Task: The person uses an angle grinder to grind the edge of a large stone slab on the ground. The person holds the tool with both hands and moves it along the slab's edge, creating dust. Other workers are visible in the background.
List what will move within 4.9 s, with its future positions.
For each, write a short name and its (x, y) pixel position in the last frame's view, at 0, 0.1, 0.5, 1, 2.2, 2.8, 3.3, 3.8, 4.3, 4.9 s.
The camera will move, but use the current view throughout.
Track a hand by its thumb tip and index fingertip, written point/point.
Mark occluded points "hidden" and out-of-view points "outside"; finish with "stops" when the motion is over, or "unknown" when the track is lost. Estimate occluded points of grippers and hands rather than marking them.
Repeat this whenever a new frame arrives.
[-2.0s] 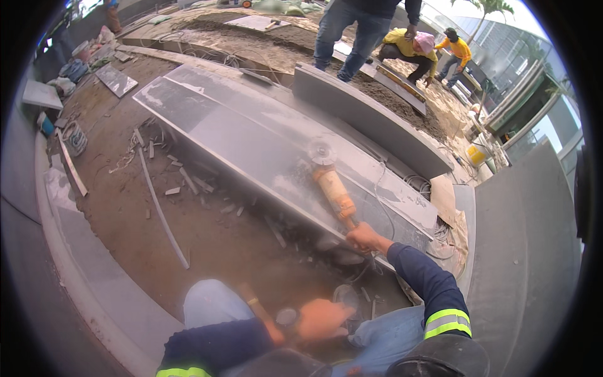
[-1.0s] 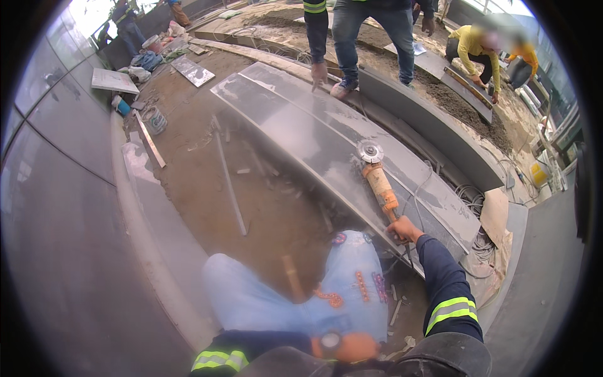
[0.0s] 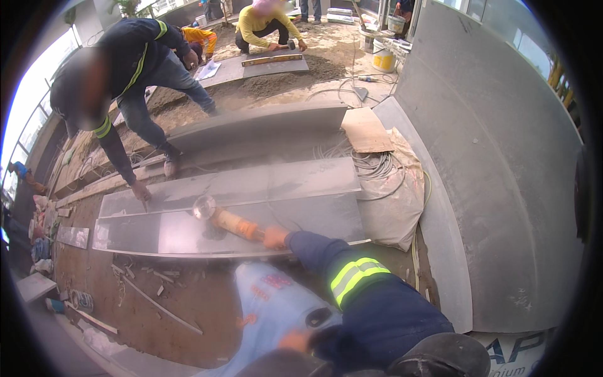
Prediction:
orange angle grinder: (233, 222) (232, 222) (231, 221) (233, 221) (177, 307) (180, 314) (183, 307) (200, 254) (226, 215) (234, 214)
left hand: (311, 345)/(318, 331) (310, 347)/(316, 334) (313, 346)/(313, 334) (316, 356)/(316, 348) (180, 308)/(195, 296) (184, 312)/(198, 301) (183, 309)/(198, 299) (258, 327)/(246, 318) (259, 323)/(248, 316) (260, 322)/(249, 315)
right hand: (268, 243)/(270, 243) (266, 243)/(268, 243) (263, 243)/(265, 242) (266, 244)/(268, 244) (215, 306)/(229, 323) (216, 317)/(233, 330) (236, 335)/(241, 334) (238, 285)/(244, 285) (247, 250)/(251, 251) (254, 246)/(258, 242)

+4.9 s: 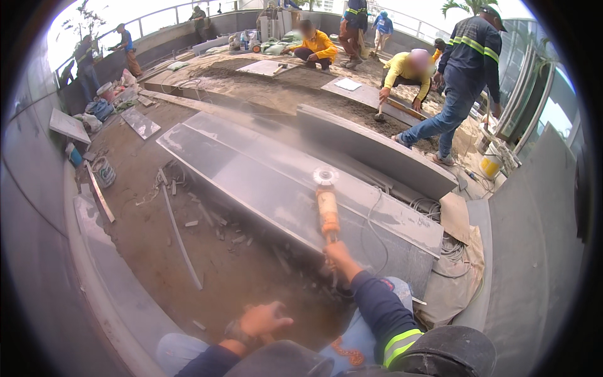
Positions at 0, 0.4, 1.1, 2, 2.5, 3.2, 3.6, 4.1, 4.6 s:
left hand: (291, 320)/(278, 306) (286, 317)/(276, 303) (236, 258)/(237, 261) (266, 271)/(260, 264) (278, 276)/(273, 273) (221, 267)/(223, 269) (220, 257)/(218, 257) (249, 248)/(245, 244) (235, 267)/(232, 263)
right hand: (323, 249)/(327, 248) (333, 251)/(343, 243) (250, 295)/(251, 288) (251, 286)/(255, 289) (248, 284)/(254, 287) (239, 300)/(237, 299) (233, 298)/(238, 300) (247, 296)/(245, 290) (322, 251)/(340, 238)

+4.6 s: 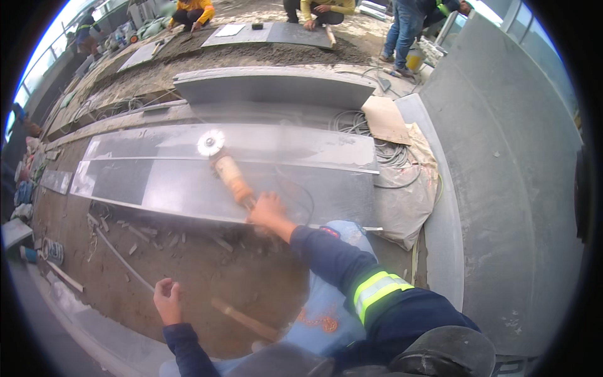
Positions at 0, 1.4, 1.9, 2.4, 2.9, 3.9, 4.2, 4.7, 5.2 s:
orange angle grinder: (233, 178) (157, 283) (164, 276) (152, 282) (141, 274) (158, 254) (165, 251) (170, 241) (176, 236)
left hand: (173, 279)/(170, 276) (149, 289)/(167, 276) (155, 285)/(176, 274) (144, 278)/(158, 266) (127, 266)/(135, 257) (152, 249)/(162, 238) (153, 246)/(162, 237) (150, 242)/(162, 228) (155, 237)/(169, 222)
right hand: (249, 218)/(263, 195) (193, 293)/(211, 320) (197, 293)/(215, 322) (194, 289)/(213, 312) (174, 270)/(190, 291) (181, 251)/(198, 254) (213, 270)/(220, 252) (223, 254)/(222, 238) (226, 248)/(225, 236)

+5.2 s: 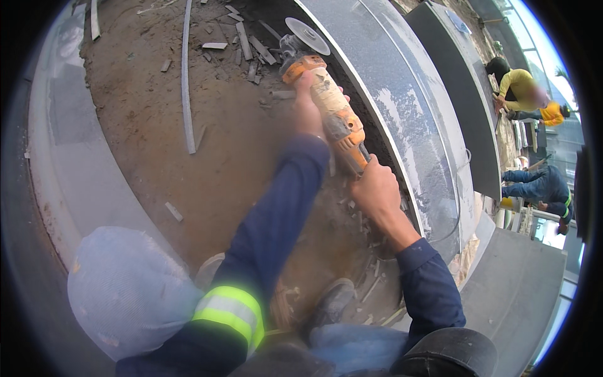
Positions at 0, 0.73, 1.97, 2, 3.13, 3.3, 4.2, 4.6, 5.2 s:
orange angle grinder: (333, 107) (333, 108) (334, 111) (334, 110) (325, 100) (326, 99) (320, 89) stops
left hand: (302, 72)/(324, 79) (306, 72)/(326, 80) (307, 74)/(328, 83) (307, 73)/(328, 82) (306, 67)/(323, 77) (306, 68)/(323, 77) (300, 58)/(318, 71) (299, 55)/(317, 68) (293, 55)/(317, 67)
right hand: (357, 181)/(369, 170) (355, 180)/(367, 167) (354, 183)/(365, 170) (354, 182)/(366, 170) (345, 177)/(356, 168) (345, 177)/(355, 167) (342, 167)/(348, 158) (342, 161)/(346, 153) (340, 162)/(347, 153)

